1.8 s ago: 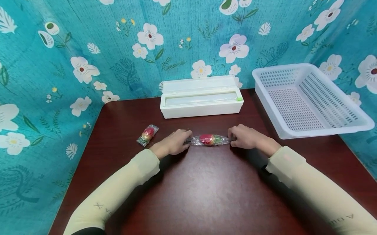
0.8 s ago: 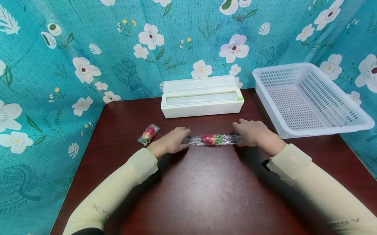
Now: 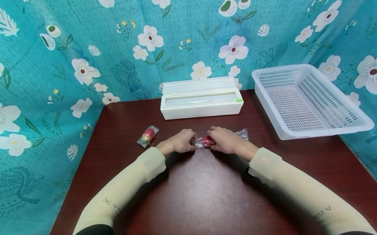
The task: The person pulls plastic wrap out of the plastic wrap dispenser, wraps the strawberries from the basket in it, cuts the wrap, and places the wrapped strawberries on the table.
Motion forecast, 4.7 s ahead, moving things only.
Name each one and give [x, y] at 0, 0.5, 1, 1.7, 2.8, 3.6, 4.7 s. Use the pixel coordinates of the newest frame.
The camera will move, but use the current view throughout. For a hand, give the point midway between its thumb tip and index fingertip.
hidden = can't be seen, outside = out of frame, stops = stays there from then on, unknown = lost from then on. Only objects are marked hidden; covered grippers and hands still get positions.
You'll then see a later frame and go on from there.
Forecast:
left hand: [198, 145] [198, 139] [202, 135] [207, 130] [206, 139] [203, 137] [207, 136]
right hand: [213, 144] [211, 138] [209, 139] [207, 139] [214, 140] [215, 137] [221, 136]

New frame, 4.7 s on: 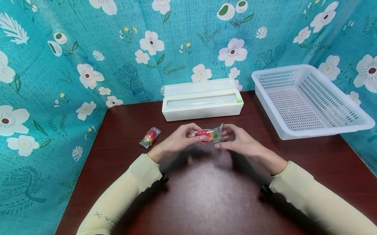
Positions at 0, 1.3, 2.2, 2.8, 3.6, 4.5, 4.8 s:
plastic-wrapped strawberry: [207, 135] [210, 139] [211, 140] [212, 142] [212, 143] [210, 145] [209, 145]
left hand: [207, 136] [210, 139] [210, 139] [211, 140] [209, 139] [210, 145] [209, 144]
right hand: [221, 136] [214, 142] [213, 140] [213, 145] [212, 146] [210, 147] [214, 147]

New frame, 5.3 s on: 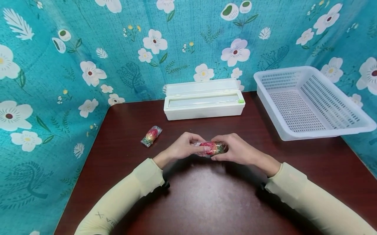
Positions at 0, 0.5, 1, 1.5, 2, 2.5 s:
plastic-wrapped strawberry: [211, 148] [213, 147] [216, 142] [210, 137] [190, 136] [166, 137]
left hand: [210, 148] [209, 144] [210, 139] [209, 141] [195, 138] [169, 139]
right hand: [214, 151] [215, 151] [217, 146] [213, 144] [208, 149] [212, 147]

